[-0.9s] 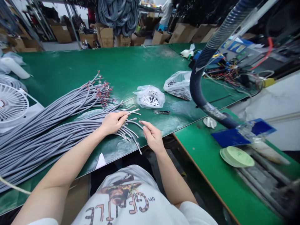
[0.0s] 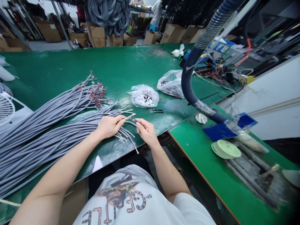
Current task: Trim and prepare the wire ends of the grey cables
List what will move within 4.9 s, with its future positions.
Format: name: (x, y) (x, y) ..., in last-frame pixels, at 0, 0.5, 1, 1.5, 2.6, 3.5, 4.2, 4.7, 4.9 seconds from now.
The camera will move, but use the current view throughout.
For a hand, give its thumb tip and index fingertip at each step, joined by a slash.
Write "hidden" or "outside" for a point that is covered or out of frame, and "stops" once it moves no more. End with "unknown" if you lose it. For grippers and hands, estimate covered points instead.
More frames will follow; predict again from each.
small thin metal blade: (135, 121) (124, 130) (133, 119) (126, 124) (127, 114) (127, 116) (123, 128) (138, 123) (138, 124)
grey cable: (109, 125) (109, 126) (108, 124) (109, 125) (106, 119) (104, 119) (106, 121) stops
left hand: (124, 120)/(124, 120) (123, 119)/(122, 122) (122, 116)/(120, 123) (123, 117)/(120, 123) (122, 114)/(119, 121) (120, 111)/(119, 118) (121, 116)/(121, 122) (122, 119)/(124, 119) (122, 119)/(124, 119)
right hand: (136, 122)/(132, 121) (127, 129)/(124, 132) (135, 122)/(131, 121) (128, 124)/(123, 127) (129, 117)/(124, 117) (129, 117)/(125, 118) (127, 131)/(120, 131) (140, 125)/(136, 125) (140, 125)/(135, 125)

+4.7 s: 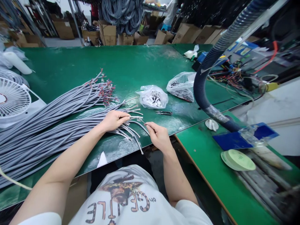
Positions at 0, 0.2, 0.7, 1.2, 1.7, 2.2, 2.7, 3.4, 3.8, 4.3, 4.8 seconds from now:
small thin metal blade: (145, 124) (145, 125) (141, 123) (142, 125) (144, 126) (136, 123) (137, 124) (135, 117) (131, 120) (133, 120) (133, 119)
left hand: (129, 118)/(131, 118) (129, 119)/(131, 118) (130, 120)/(128, 125) (129, 120)/(128, 121) (130, 121)/(128, 121) (130, 123)/(127, 122) (128, 117)/(127, 119) (128, 118)/(128, 120) (129, 117)/(126, 121) (126, 112)/(123, 120) (127, 113)/(123, 121)
right hand: (148, 126)/(143, 126) (147, 126)/(142, 126) (143, 125)/(140, 126) (143, 128)/(139, 131) (145, 126)/(143, 131) (137, 125)/(136, 130) (139, 126)/(136, 127) (135, 119)/(132, 122) (133, 122)/(128, 124) (136, 124)/(131, 122) (135, 122)/(131, 121)

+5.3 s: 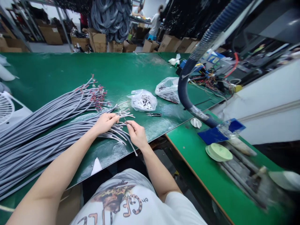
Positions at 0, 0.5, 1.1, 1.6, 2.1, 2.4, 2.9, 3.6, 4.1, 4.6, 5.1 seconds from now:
left hand: (120, 117)/(115, 125) (121, 120)/(119, 124) (119, 117)/(117, 121) (119, 118)/(119, 120) (120, 118)/(116, 125) (120, 123)/(115, 128) (119, 120)/(121, 123) (124, 123)/(127, 119) (124, 119)/(123, 120) (125, 118)/(124, 119) (125, 120)/(124, 122)
right hand: (128, 125)/(124, 123) (128, 120)/(125, 123) (128, 124)/(124, 122) (127, 123)/(123, 123) (125, 120)/(123, 122) (124, 120)/(123, 124) (124, 126)/(126, 131) (129, 122)/(128, 121) (130, 127)/(128, 116) (131, 127)/(126, 118) (129, 121)/(125, 117)

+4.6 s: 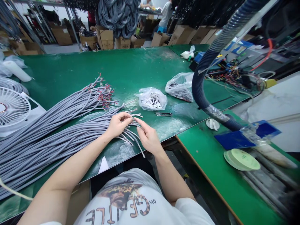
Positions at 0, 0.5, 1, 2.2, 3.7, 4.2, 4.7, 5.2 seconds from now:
small thin metal blade: (135, 119) (135, 119) (142, 124) (138, 126) (139, 125) (139, 124) (136, 133) (134, 124)
grey cable: (119, 124) (118, 125) (118, 123) (112, 125) (116, 125) (116, 125) (114, 123) (113, 124)
left hand: (132, 119)/(131, 120) (133, 120)/(131, 123) (133, 120)/(130, 120) (128, 123)/(127, 122) (129, 123)/(129, 122) (129, 123)/(134, 123) (125, 119)/(130, 111) (126, 119)/(128, 109)
right hand: (138, 128)/(133, 119) (136, 122)/(132, 117) (142, 128)/(140, 117) (145, 130)/(137, 124) (140, 128)/(138, 124) (139, 123)/(140, 124) (138, 139)/(133, 137) (136, 128)/(131, 125)

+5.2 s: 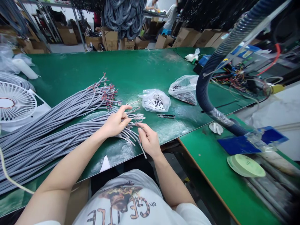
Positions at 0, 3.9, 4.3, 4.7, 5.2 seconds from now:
left hand: (129, 119)/(131, 109) (130, 122)/(132, 117) (129, 120)/(131, 120) stops

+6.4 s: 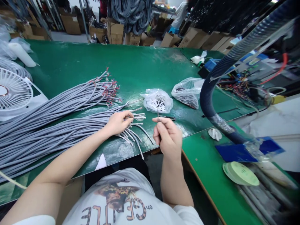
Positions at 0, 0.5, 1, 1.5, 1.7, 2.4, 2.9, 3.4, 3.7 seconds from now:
small thin metal blade: (158, 117) (135, 120) (134, 119) (134, 121) (147, 140) (146, 126) (144, 124) (139, 121) (141, 122)
grey cable: (118, 123) (114, 117) (115, 117) (116, 119) (116, 119) (116, 121) stops
left hand: (133, 119)/(133, 119) (133, 113)/(128, 115) (134, 112)/(128, 115) (133, 115)/(129, 117) (132, 115)/(130, 118) (131, 119)/(133, 112) (131, 119)/(133, 111) (131, 120)/(129, 118) (131, 120)/(134, 121)
right hand: (160, 123)/(154, 121) (137, 124)/(133, 121) (136, 123)/(132, 119) (137, 124)/(132, 125) (146, 142)/(138, 139) (148, 127)/(144, 128) (145, 126)/(143, 128) (139, 121)/(139, 123) (140, 122)/(140, 123)

